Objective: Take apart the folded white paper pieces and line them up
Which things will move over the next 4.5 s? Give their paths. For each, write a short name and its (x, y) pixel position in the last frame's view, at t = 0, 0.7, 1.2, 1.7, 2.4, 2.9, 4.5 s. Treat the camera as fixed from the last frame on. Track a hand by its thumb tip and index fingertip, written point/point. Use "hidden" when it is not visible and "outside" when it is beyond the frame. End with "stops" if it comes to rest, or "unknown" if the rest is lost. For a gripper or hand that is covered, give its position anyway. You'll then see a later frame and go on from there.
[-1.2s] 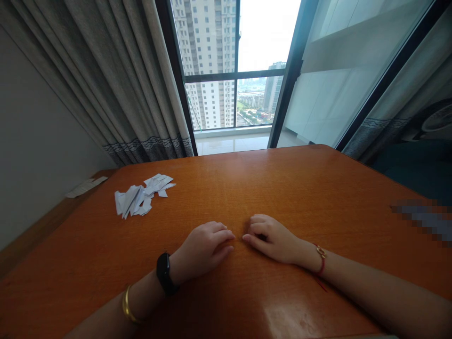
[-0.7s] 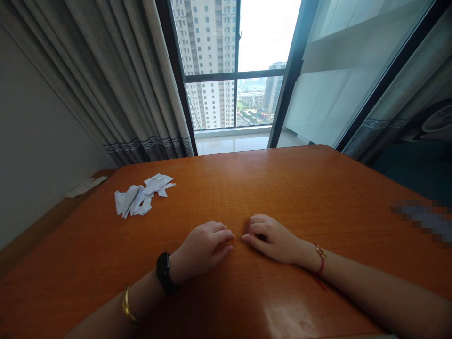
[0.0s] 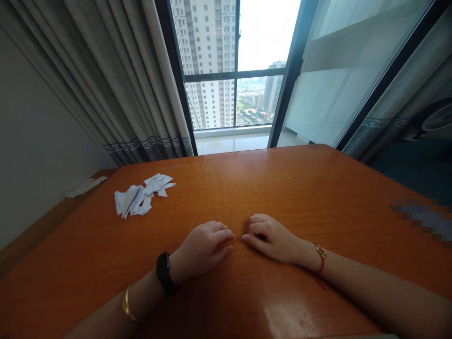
left hand: (230, 246)/(235, 241) (230, 247)/(236, 241) (230, 247)/(236, 241) (230, 247)/(236, 241) (230, 246)/(236, 241) (230, 248)/(236, 241) (174, 186)/(163, 179)

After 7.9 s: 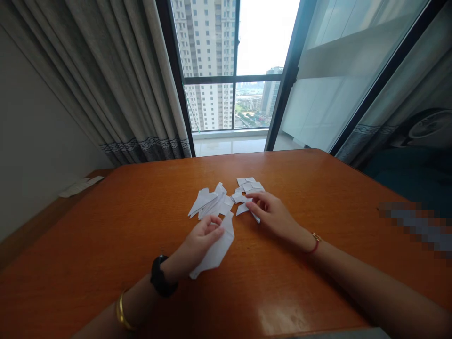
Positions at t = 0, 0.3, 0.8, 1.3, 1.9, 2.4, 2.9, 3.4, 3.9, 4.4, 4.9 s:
folded white paper boat: (218, 247) (230, 227) (221, 227) (212, 222) (219, 224) (220, 226) (227, 233) (224, 227) (220, 223) (227, 231) (201, 221)
long folded white paper piece: hidden hidden hidden hidden hidden hidden hidden hidden (228, 205) (223, 210) (209, 214)
folded white paper star: (245, 206) (246, 206) (246, 207) (249, 203) (252, 197) (266, 210) stops
narrow white paper dart: (211, 202) (211, 202) (211, 202) (211, 202) (211, 202) (211, 202) (211, 202) (218, 193) (223, 180) (221, 188) (221, 188)
left hand: (227, 227)/(222, 227) (210, 220)/(226, 215) (227, 233)/(232, 233) (221, 225)/(225, 219) (223, 228)/(219, 213) (222, 227)/(225, 221) (234, 235)/(237, 238) (225, 227)/(229, 221) (220, 226)/(224, 219) (228, 234)/(231, 225) (219, 227)/(219, 210)
right hand: (246, 206)/(245, 203) (246, 214)/(252, 226) (250, 205)/(250, 194) (254, 198)/(255, 198) (261, 191)/(260, 194) (266, 197)/(264, 196) (225, 209)/(219, 193) (235, 193)/(229, 191) (243, 189)/(236, 185) (236, 211)/(228, 204) (222, 221)/(215, 213)

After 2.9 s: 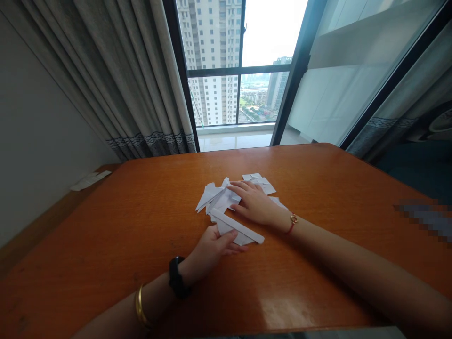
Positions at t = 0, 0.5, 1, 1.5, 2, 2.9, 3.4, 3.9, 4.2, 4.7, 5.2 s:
folded white paper boat: (236, 228) (232, 222) (228, 218) (235, 226) (210, 216) (253, 244) hidden hidden hidden hidden hidden
long folded white paper piece: hidden hidden (237, 200) (231, 205) (218, 209) (242, 230) (205, 222) (213, 220) (232, 226) stops
long folded white paper piece: hidden hidden hidden hidden hidden (223, 213) (210, 211) (225, 208) (231, 219) (234, 224) (234, 223)
narrow white paper dart: (218, 196) (227, 188) (233, 175) (232, 183) stops
left hand: (244, 230)/(246, 233) (234, 222)/(237, 216) (228, 221)/(232, 214) (237, 229)/(239, 220) (228, 221)/(227, 205) (237, 238)/(234, 263) (232, 220)/(235, 229) (230, 221)/(233, 236) (232, 227)/(215, 192) (231, 233)/(236, 222) (227, 231)/(235, 223)
right hand: (233, 204)/(227, 188) (244, 188)/(237, 186) (253, 185)/(245, 181) (243, 206)/(236, 199) (231, 216)/(224, 208) (234, 208)/(230, 203) (227, 220)/(224, 221) (237, 212)/(231, 203) (248, 219)/(243, 218) (244, 230)/(241, 223) (246, 227)/(251, 225)

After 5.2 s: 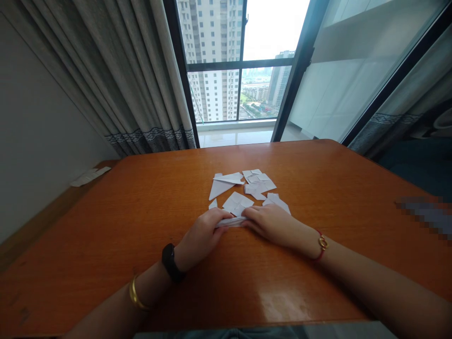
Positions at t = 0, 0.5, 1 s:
right hand: (245, 222)/(250, 221) (243, 223)/(234, 214) (243, 223)/(243, 222)

